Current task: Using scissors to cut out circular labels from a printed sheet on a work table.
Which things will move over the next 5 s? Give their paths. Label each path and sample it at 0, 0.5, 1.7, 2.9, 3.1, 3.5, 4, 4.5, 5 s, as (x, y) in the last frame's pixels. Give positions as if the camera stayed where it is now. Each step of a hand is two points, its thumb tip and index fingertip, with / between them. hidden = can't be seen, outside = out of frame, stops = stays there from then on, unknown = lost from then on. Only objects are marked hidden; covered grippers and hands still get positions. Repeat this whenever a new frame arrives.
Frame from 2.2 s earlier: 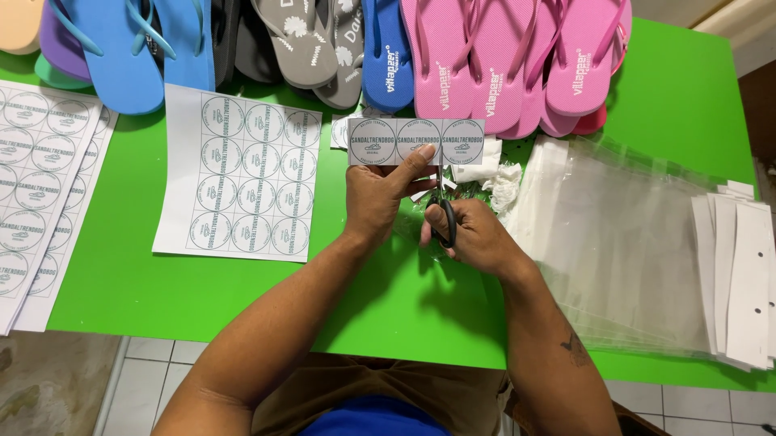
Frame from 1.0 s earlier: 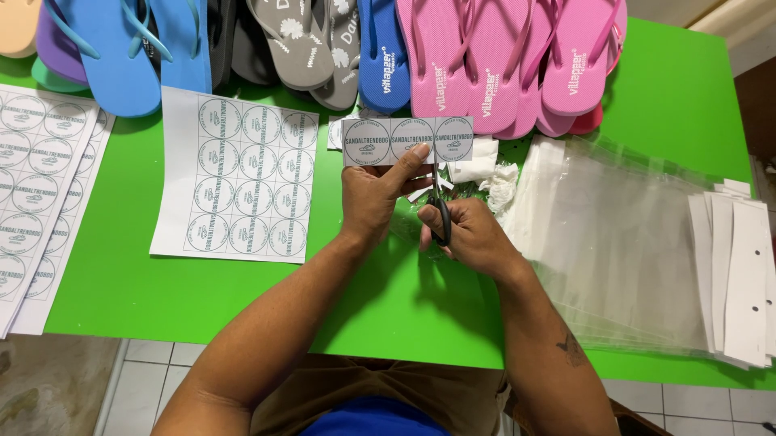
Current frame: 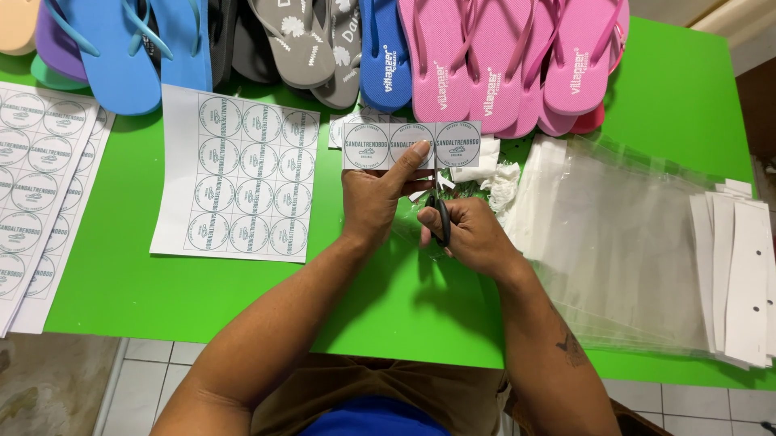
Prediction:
strip of printed labels: (411, 145) (411, 144) (413, 147) (417, 151) (417, 151) (419, 157) stops
left hand: (427, 151)/(418, 150) (426, 152)/(417, 151) (433, 147)/(425, 153) (436, 151)/(427, 156) (433, 157)/(425, 159) (439, 156)/(426, 150) (436, 160)/(426, 152) (436, 157)/(426, 151) (442, 163)/(433, 170)

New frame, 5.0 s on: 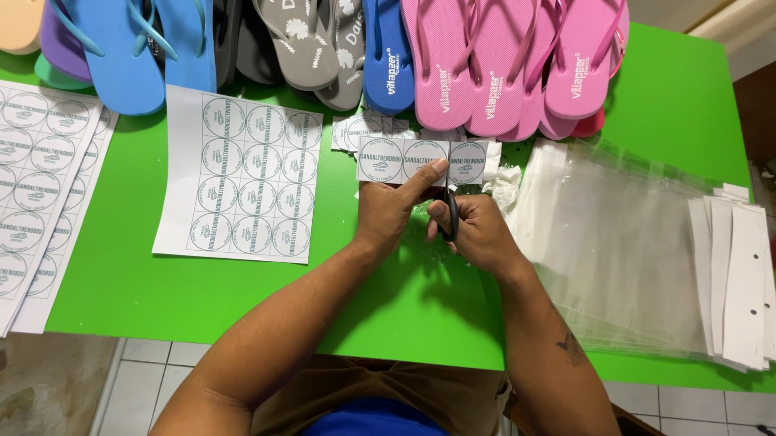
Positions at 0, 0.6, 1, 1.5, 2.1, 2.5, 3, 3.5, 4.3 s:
black-handled scissors: (450, 206) (446, 207) (437, 213) (440, 209) (493, 181) (514, 176) (507, 178) (538, 171) (441, 212)
strip of printed labels: (422, 161) (419, 160) (347, 110) (336, 109) (404, 149) (392, 145) (425, 154) (449, 148) (433, 136)
square printed label: hidden hidden (388, 112) (379, 134) hidden hidden hidden hidden hidden
left hand: (445, 166)/(436, 172) (442, 164)/(431, 165) (373, 115)/(360, 123) (354, 127)/(341, 130) (445, 168)/(423, 182) (425, 149)/(410, 172) (445, 164)/(430, 177) (436, 156)/(428, 165) (429, 141)/(422, 151)
right hand: (427, 200)/(434, 239) (424, 205)/(434, 243) (413, 217)/(426, 248) (418, 215)/(427, 243) (438, 191)/(474, 167) (462, 173)/(500, 159) (453, 177)/(490, 162) (489, 159)/(521, 153) (427, 209)/(427, 242)

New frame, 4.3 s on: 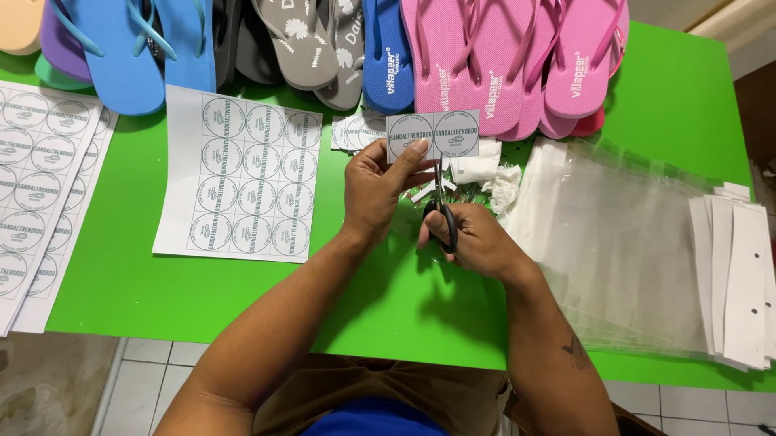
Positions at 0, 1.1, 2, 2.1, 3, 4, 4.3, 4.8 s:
strip of printed labels: (433, 136) (441, 144) (438, 142) (438, 142) (432, 143) (433, 148) (433, 147) (436, 156)

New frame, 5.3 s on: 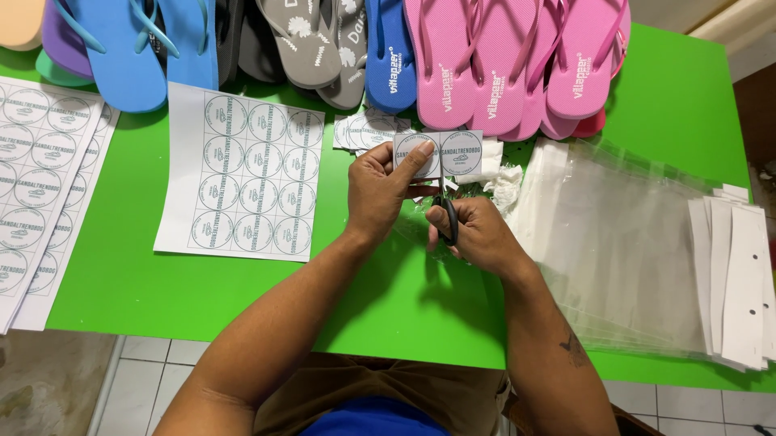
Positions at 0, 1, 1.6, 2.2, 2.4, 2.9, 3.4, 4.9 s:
strip of printed labels: (438, 154) (434, 155) (439, 161) (439, 162) (435, 162) (437, 166) (424, 169) (340, 134)
square printed label: hidden hidden hidden hidden hidden hidden (458, 167) (367, 129)
left hand: (432, 143)/(424, 153) (429, 142)/(424, 151) (433, 148)/(426, 154) (432, 146)/(425, 152) (432, 147)/(425, 155) (434, 154)/(428, 159) (437, 149)/(427, 141) (352, 127)/(348, 104)

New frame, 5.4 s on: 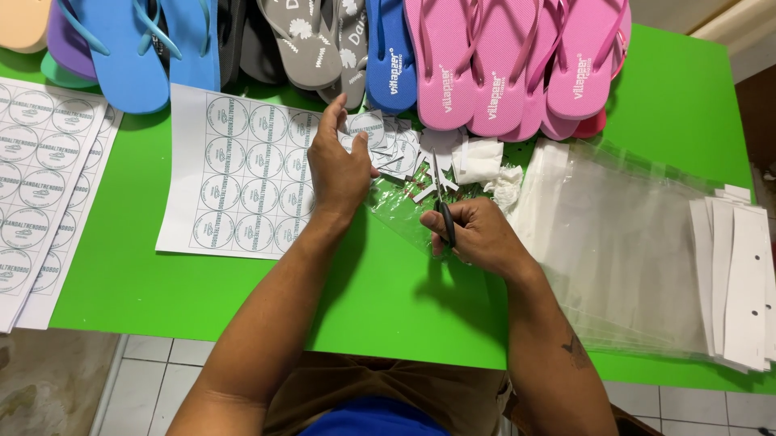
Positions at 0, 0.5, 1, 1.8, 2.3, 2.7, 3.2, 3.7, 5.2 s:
black-handled scissors: (441, 208) (444, 206) (485, 181) (511, 170) (510, 172) (467, 189) (450, 199) stops
strip of printed labels: (370, 153) (401, 175) (437, 198) (452, 170) (450, 166) (423, 132) (416, 131) (424, 139) (427, 140)
left hand: (360, 137)/(343, 98) (358, 144)/(348, 102) (467, 226)/(451, 109) (443, 172)/(436, 175) (455, 179)/(446, 183) (430, 146)/(422, 155) (424, 140)/(419, 150) (434, 148)/(425, 158) (434, 150)/(425, 161)
right hand: (420, 213)/(432, 248) (422, 210)/(432, 242) (444, 188)/(479, 165) (474, 168)/(501, 162) (466, 171)/(498, 164) (462, 185)/(434, 205) (441, 201)/(427, 226) (435, 204)/(428, 233) (434, 199)/(431, 235)

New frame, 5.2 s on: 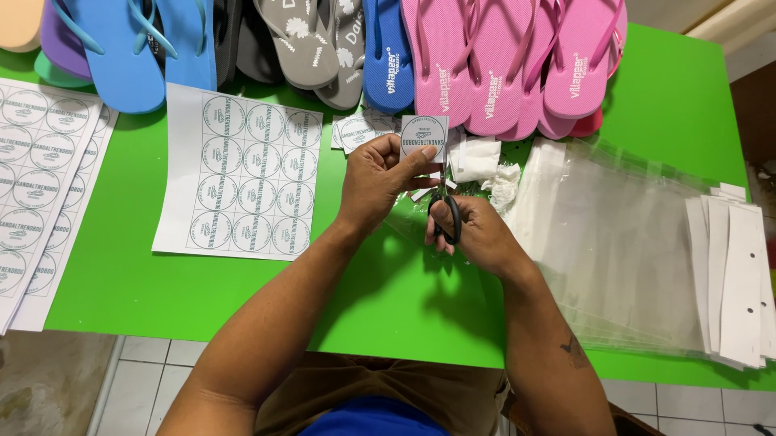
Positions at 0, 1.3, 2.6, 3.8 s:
strip of printed labels: (424, 139) (415, 140) (413, 146) (415, 152)
left hand: (432, 150)/(423, 160) (427, 136)/(421, 142) (430, 143)/(426, 147) (422, 147)/(416, 154)

